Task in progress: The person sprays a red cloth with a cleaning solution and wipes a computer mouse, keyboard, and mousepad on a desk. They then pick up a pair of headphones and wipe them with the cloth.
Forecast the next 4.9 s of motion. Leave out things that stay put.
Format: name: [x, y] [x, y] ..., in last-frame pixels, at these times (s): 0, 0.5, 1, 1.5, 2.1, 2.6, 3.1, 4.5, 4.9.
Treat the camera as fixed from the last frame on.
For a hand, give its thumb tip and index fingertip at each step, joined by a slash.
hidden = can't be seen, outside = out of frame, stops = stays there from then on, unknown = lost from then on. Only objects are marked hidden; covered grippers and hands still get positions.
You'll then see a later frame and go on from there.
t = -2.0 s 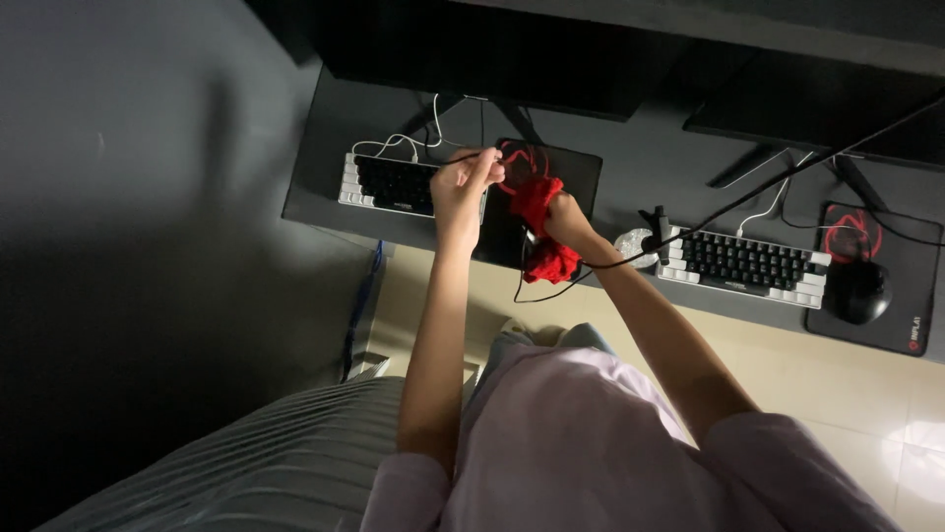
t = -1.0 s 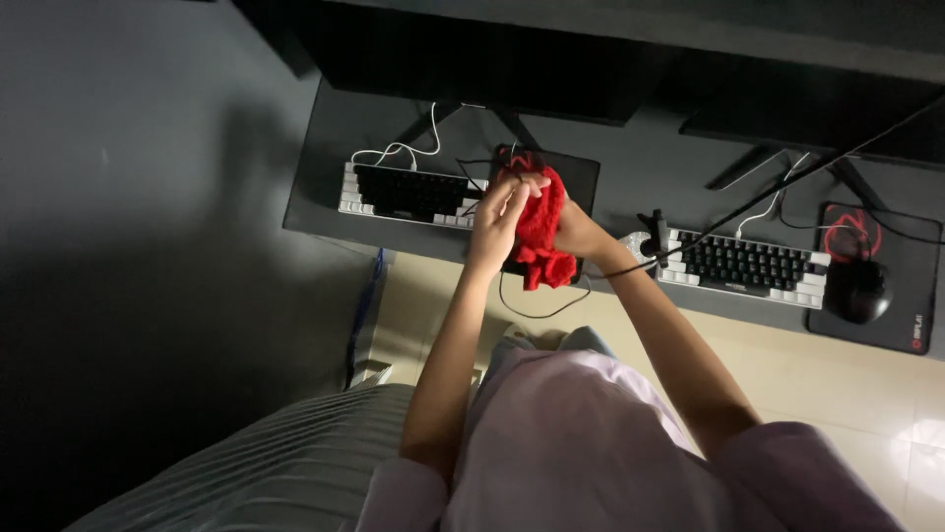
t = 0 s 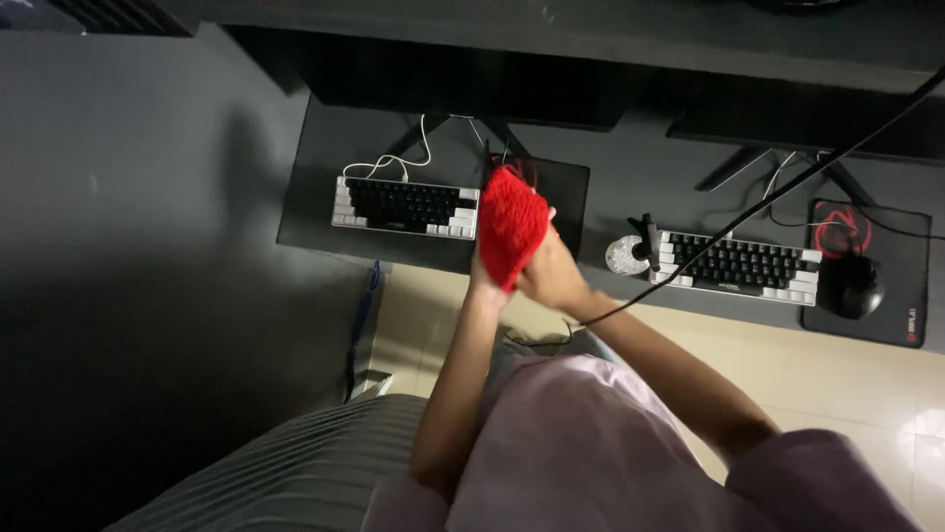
red cloth: [511, 225] [525, 224] [537, 235] [551, 248] [579, 252] [574, 261] [570, 264] [561, 277] [566, 267]
black wired mouse: hidden hidden [513, 196] [526, 214] [522, 244] [522, 256] [511, 243] [506, 222] [517, 216]
left hand: [495, 219]/[527, 202] [486, 206]/[526, 193] [495, 201]/[486, 189] [512, 219]/[512, 211] [536, 243]/[510, 224] [531, 242]/[513, 231] [511, 228]/[504, 221] [511, 242]/[509, 203] [536, 257]/[540, 258]
right hand: [506, 263]/[502, 212] [512, 255]/[510, 208] [539, 215]/[531, 198] [554, 242]/[545, 228] [582, 255]/[584, 229] [591, 250]/[578, 235] [582, 253]/[561, 246] [567, 264]/[551, 260] [571, 259]/[554, 257]

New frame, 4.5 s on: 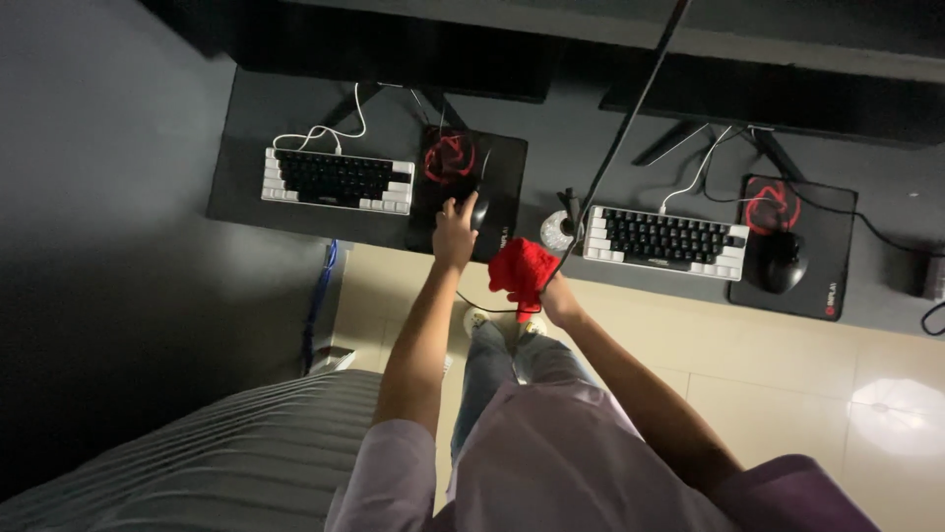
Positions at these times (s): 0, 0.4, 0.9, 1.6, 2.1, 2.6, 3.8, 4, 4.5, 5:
red cloth: [523, 272] [530, 261] [449, 281] [271, 316] [354, 288] [397, 267] [454, 222] [452, 228] [442, 204] [453, 179]
black wired mouse: [472, 211] [484, 205] [484, 205] [484, 205] [481, 210] [478, 206] [492, 205] stops
left hand: [477, 233]/[474, 193] [501, 250]/[505, 250] [434, 278]/[440, 265] [230, 378]/[196, 336] [307, 264]/[323, 245] [376, 248]/[380, 222] [432, 176]/[410, 145] [432, 160]/[410, 144] [391, 204]/[386, 201] [410, 233]/[406, 229]
right hand: [529, 259]/[514, 255] [534, 254]/[517, 251] [548, 271]/[543, 260] [449, 298]/[435, 265] [485, 242]/[470, 209] [469, 230]/[455, 198] [466, 203]/[444, 202] [466, 199]/[443, 197] [451, 170]/[431, 171] [468, 115]/[457, 114]

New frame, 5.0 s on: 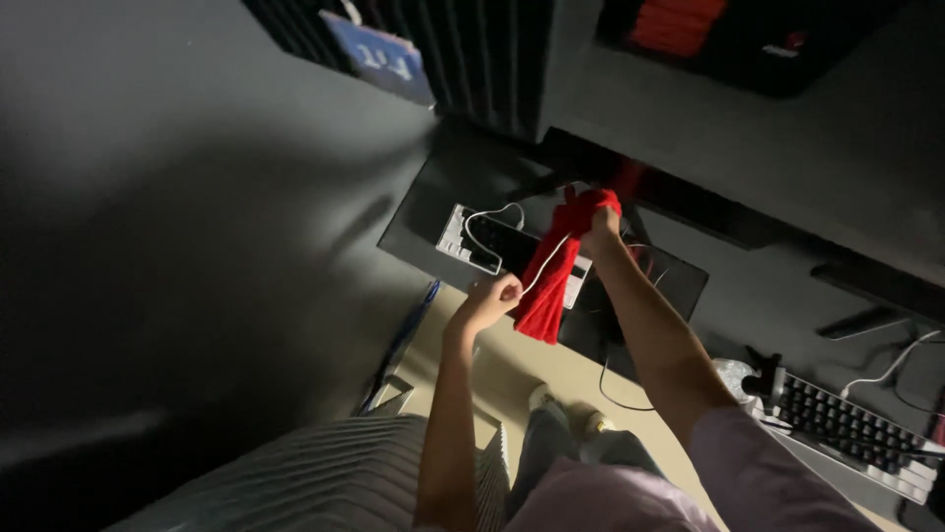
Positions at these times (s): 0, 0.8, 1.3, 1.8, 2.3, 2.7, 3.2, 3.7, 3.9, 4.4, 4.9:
red cloth: [561, 254] [530, 289] [531, 250] [509, 254] [511, 232] [497, 223] [510, 219] [493, 267] [485, 263] [491, 310] [499, 312]
left hand: [519, 298]/[516, 293] [567, 226]/[560, 224] [533, 226]/[528, 225] [491, 241]/[486, 226] [497, 213]/[498, 202] [487, 215]/[473, 185] [492, 188]/[495, 180] [478, 186]/[479, 176] [454, 202]/[441, 187] [444, 236]/[424, 228] [433, 244]/[418, 258]
right hand: [596, 202]/[587, 198] [517, 282]/[510, 274] [499, 265]/[502, 250] [495, 252]/[494, 244] [487, 235]/[486, 227] [493, 228]/[489, 219] [498, 216]/[500, 213] [500, 206]/[501, 200] [512, 214]/[512, 202] [505, 302]/[492, 298] [507, 285]/[494, 279]

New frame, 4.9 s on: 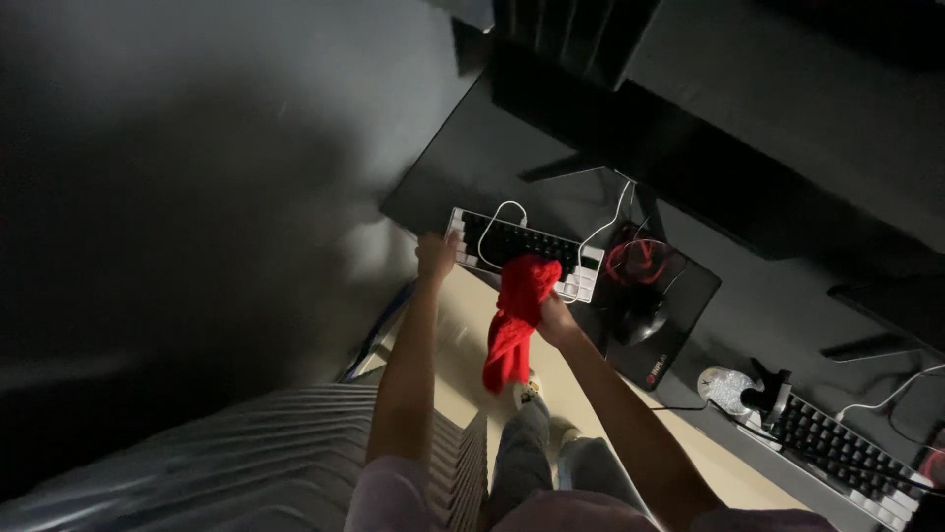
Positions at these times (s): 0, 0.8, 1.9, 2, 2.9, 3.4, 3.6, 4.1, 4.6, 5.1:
red cloth: [518, 310] [514, 238] [473, 262] [490, 262] [491, 277] [412, 291] [427, 295] [480, 314] [524, 256] [524, 274]
black and white keyboard: [524, 253] [453, 232] [458, 246] [455, 252] [423, 271] [408, 317] [390, 357] [381, 398] [379, 411] [397, 387]
left hand: [458, 228]/[439, 240] [431, 225]/[416, 230] [425, 252]/[418, 233] [444, 266]/[431, 237] [419, 248]/[415, 235] [386, 302]/[399, 281] [389, 325]/[393, 305] [367, 345]/[378, 319] [370, 345]/[374, 320] [396, 325]/[394, 309]
right hand: [531, 284]/[518, 275] [528, 226]/[517, 209] [446, 266]/[440, 225] [467, 265]/[461, 230] [504, 264]/[502, 260] [440, 302]/[414, 285] [430, 304]/[411, 269] [505, 287]/[502, 279] [582, 233]/[552, 222] [504, 311]/[485, 280]

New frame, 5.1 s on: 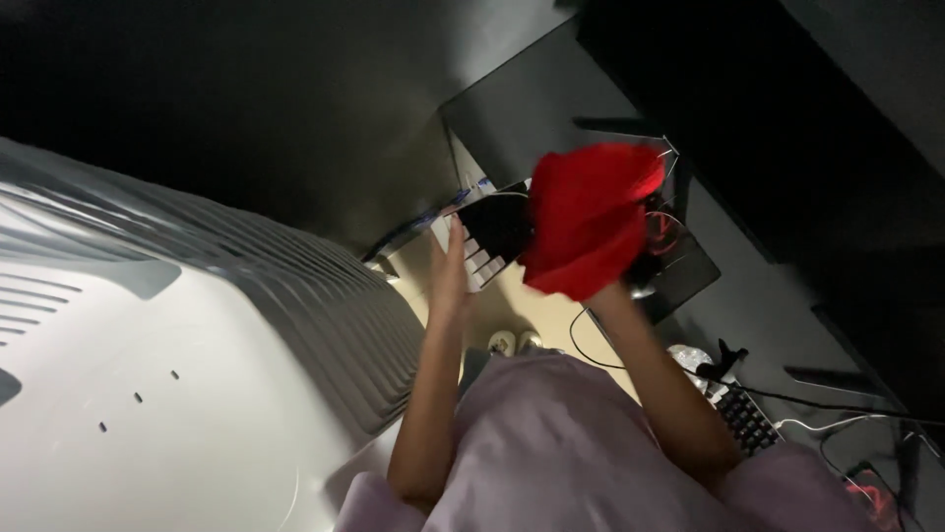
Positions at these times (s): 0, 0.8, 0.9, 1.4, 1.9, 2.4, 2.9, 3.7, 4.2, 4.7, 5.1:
red cloth: [588, 217] [502, 244] [523, 226] [523, 224] [582, 233] [585, 241] [580, 236] [561, 236] [522, 248] [517, 237] [518, 227]
black and white keyboard: [490, 233] [487, 222] [479, 235] [485, 237] [493, 247] [509, 243] [551, 230] [540, 221] [485, 226] [475, 199] [485, 213]
left hand: [451, 224]/[447, 215] [438, 230]/[446, 219] [439, 230]/[451, 221] [447, 231]/[454, 222] [404, 243]/[431, 244] [463, 258]/[441, 239] [590, 273]/[558, 192] [566, 254]/[531, 181] [467, 199]/[493, 195] [456, 203]/[490, 198] [471, 199]/[501, 189]
right hand: [556, 245]/[546, 213] [489, 261]/[483, 209] [512, 223]/[507, 187] [539, 203]/[525, 193] [585, 208]/[569, 207] [588, 233]/[591, 184] [575, 232]/[589, 177] [565, 213]/[545, 199] [537, 227]/[528, 206] [505, 237]/[508, 207] [493, 246]/[497, 210]

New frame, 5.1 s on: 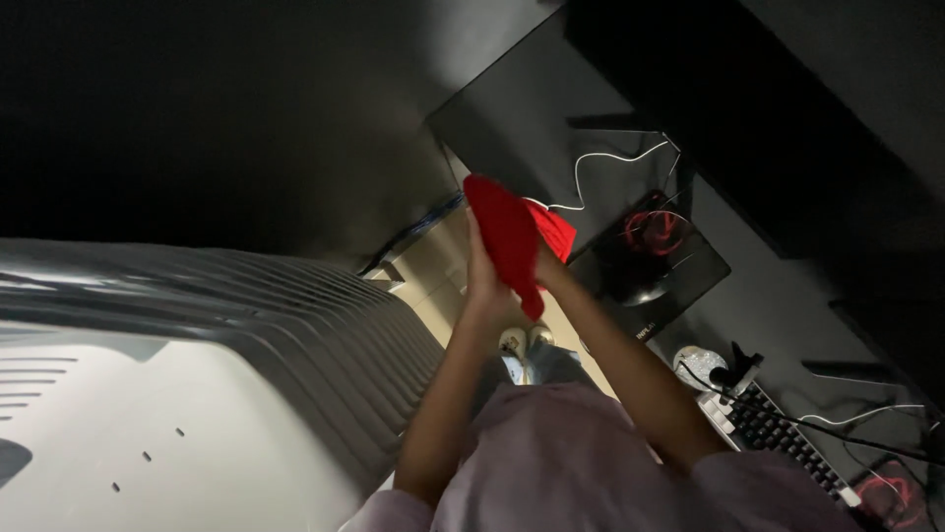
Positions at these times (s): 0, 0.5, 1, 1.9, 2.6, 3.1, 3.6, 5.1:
red cloth: [514, 239] [535, 248] [536, 235] [554, 248] [574, 223] [626, 211] [641, 252] [583, 313]
black and white keyboard: [480, 230] [494, 249] [492, 230] [520, 232] [530, 210] [517, 196] [519, 194] [531, 186]
left hand: [464, 221]/[494, 205] [475, 228]/[497, 212] [505, 214]/[493, 205] [528, 265]/[508, 221] [565, 274]/[569, 223] [557, 251]/[570, 228] [574, 251]/[574, 222] [529, 153]/[530, 157]
right hand: [491, 260]/[492, 224] [510, 240]/[498, 217] [527, 219]/[504, 215] [554, 209]/[540, 208] [603, 194]/[581, 183] [611, 182]/[624, 171] [613, 242]/[634, 233] [568, 305]/[565, 283]

